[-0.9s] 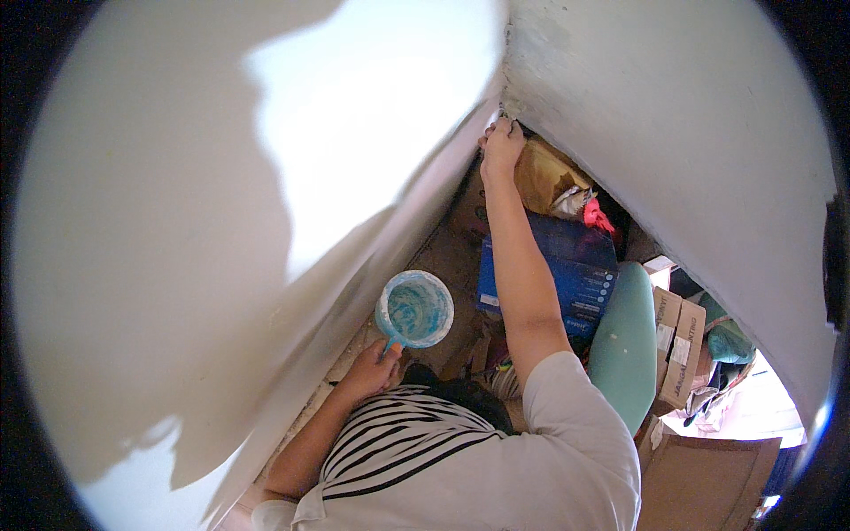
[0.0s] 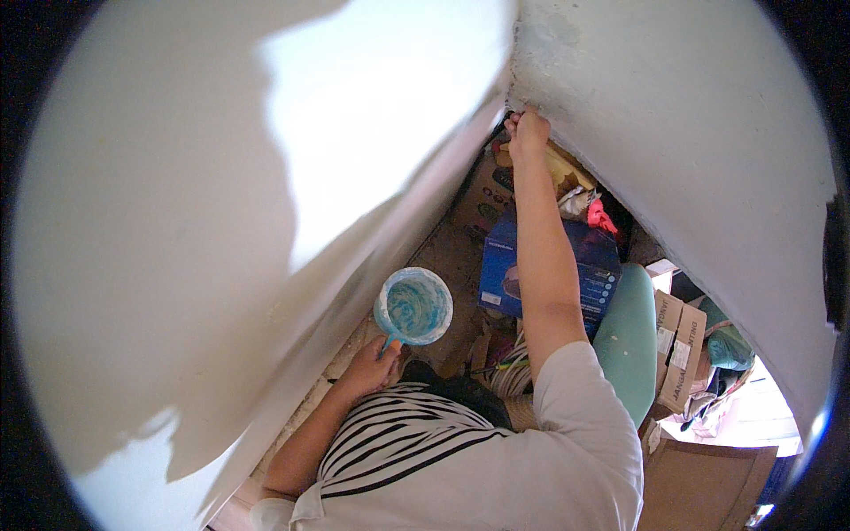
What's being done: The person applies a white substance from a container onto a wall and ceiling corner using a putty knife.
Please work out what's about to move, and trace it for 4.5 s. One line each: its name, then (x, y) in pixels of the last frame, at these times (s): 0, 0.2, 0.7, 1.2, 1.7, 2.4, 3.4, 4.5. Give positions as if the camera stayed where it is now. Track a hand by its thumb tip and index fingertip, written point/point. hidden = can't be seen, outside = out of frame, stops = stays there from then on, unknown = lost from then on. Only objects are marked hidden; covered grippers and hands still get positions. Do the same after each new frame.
small putty knife: (522, 109) (520, 105) (516, 121) (520, 106) (522, 113) (531, 109) (532, 90) (534, 143)
right hand: (528, 103)/(524, 108) (523, 104)/(520, 107) (509, 122)/(510, 126) (508, 116)/(505, 118) (521, 110)/(518, 113) (534, 107)/(528, 112) (518, 95)/(511, 98) (531, 149)/(526, 157)

